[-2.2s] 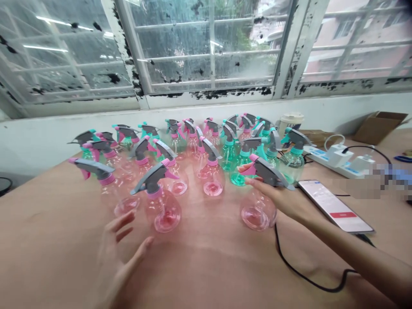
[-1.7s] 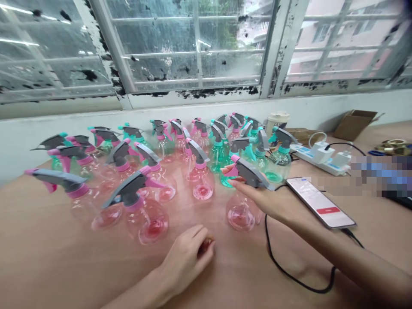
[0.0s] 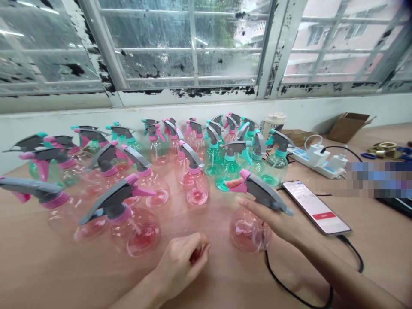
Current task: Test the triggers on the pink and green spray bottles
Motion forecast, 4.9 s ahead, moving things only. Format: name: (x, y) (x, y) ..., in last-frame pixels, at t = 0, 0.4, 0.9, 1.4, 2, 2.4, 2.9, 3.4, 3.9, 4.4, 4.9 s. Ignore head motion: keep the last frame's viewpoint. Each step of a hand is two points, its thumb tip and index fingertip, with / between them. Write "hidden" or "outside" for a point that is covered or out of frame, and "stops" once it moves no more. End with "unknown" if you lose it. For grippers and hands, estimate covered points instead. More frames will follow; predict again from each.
pink spray bottle: (251, 219) (251, 219) (252, 221) (255, 225) (252, 220) (252, 222) (230, 219) (214, 213) (192, 192) (181, 188) (169, 180)
pink spray bottle: (132, 225) (132, 225) (132, 225) (132, 225) (132, 225) (132, 225) (132, 225) (132, 225) (132, 225) (132, 225) (136, 214)
left hand: (203, 244)/(206, 253) (203, 243)/(205, 253) (204, 244)/(203, 255) (204, 243)/(206, 252) (204, 244)/(206, 252) (205, 244)/(205, 253) (204, 251)/(205, 262) (171, 273)/(172, 281) (112, 298)/(116, 306) (111, 263)/(96, 241) (144, 233)/(125, 205)
right hand: (238, 197)/(229, 189) (239, 199)/(232, 192) (238, 200)/(229, 185) (240, 199)/(245, 204) (239, 197)/(230, 180) (239, 194)/(245, 202) (218, 198)/(225, 175) (213, 244)/(217, 205) (187, 216)/(194, 179) (170, 204)/(189, 175) (156, 196)/(180, 164)

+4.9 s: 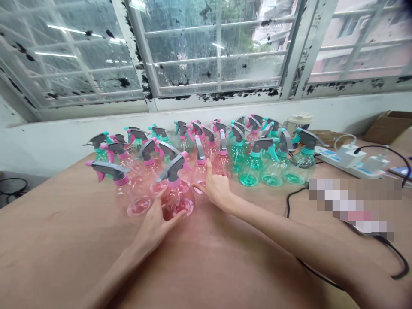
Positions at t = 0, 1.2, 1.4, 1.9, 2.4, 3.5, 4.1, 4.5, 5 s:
pink spray bottle: (201, 170) (196, 162) stops
pink spray bottle: (177, 194) (245, 198) (253, 195) (262, 187) (262, 193) (258, 194) stops
left hand: (184, 209)/(166, 188) (244, 230)/(224, 199) (247, 233)/(236, 201) (226, 209)/(224, 199) (213, 204)/(213, 200) (213, 207)/(212, 202) (223, 219)/(220, 204) stops
right hand: (190, 182)/(209, 157) (218, 184)/(229, 158) (236, 173)/(233, 160) (248, 172)/(243, 156) (244, 184)/(239, 176) (241, 183)/(240, 181) (242, 183)/(244, 187) (242, 180)/(243, 184) (242, 180)/(240, 184)

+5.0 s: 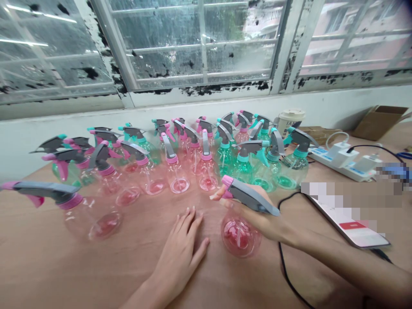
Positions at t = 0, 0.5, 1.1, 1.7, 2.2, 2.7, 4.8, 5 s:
pink spray bottle: (241, 226) (243, 225) (243, 225) (241, 224) (240, 226) (208, 206) (136, 194) (136, 194)
pink spray bottle: (89, 173) (89, 173) (89, 173) (89, 173) (89, 173) (89, 173) (160, 152) (258, 247)
left hand: (206, 240)/(204, 217) (207, 241)/(204, 218) (207, 240)/(204, 217) (207, 240)/(203, 216) (207, 240)/(203, 216) (184, 230)/(186, 216) unknown
right hand: (223, 203)/(221, 207) (224, 203)/(218, 200) (224, 204)/(224, 205) (223, 205)/(219, 193) (217, 211)/(228, 211) (182, 191)/(186, 182) (223, 194)/(217, 105) (284, 270)/(234, 180)

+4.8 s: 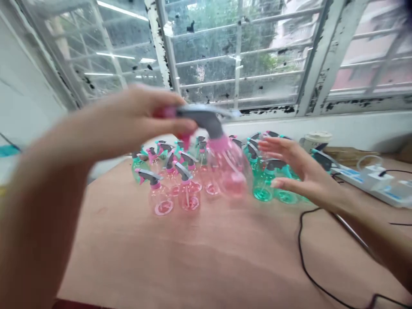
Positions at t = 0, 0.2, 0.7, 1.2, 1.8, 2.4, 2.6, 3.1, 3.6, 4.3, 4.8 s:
pink spray bottle: (227, 160) (285, 223) (296, 226) (291, 213) (284, 206) (291, 211) (293, 213) (297, 216) (296, 215) (294, 211) (292, 211)
left hand: (177, 126)/(166, 128) (275, 185)/(268, 187) (286, 190)/(281, 176) (252, 221)/(249, 219) (252, 224)/(251, 223) (243, 232)/(247, 229) (245, 234)/(250, 220) stops
right hand: (268, 181)/(265, 141) (296, 216)/(270, 178) (285, 212)/(274, 188) (282, 196)/(278, 177) (272, 191)/(269, 178) (281, 190)/(277, 189) (284, 193)/(276, 181) (288, 197)/(282, 180) (286, 193)/(284, 188) (286, 192)/(279, 175) (282, 187)/(284, 194)

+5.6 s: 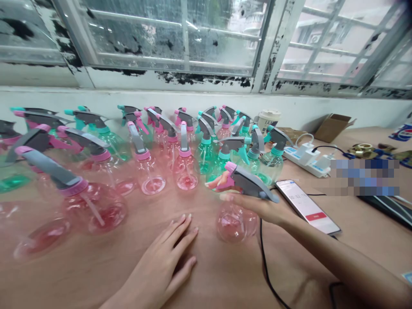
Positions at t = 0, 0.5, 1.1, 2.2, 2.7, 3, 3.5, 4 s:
right hand: (221, 197)/(221, 187) (221, 189)/(226, 197) (219, 201)/(211, 177) (219, 191)/(219, 186) (221, 186)/(217, 183) (221, 185)/(212, 175) (223, 183)/(230, 194) (227, 185)/(226, 172)

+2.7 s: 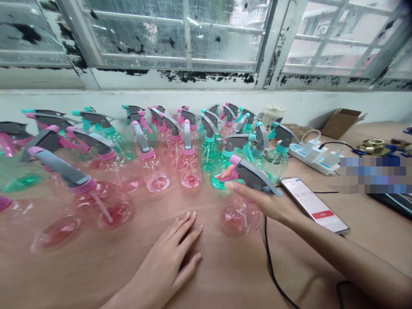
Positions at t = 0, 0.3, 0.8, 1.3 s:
right hand: (226, 183)/(222, 181) (226, 183)/(216, 173) (228, 181)/(235, 191) (231, 182)/(230, 170)

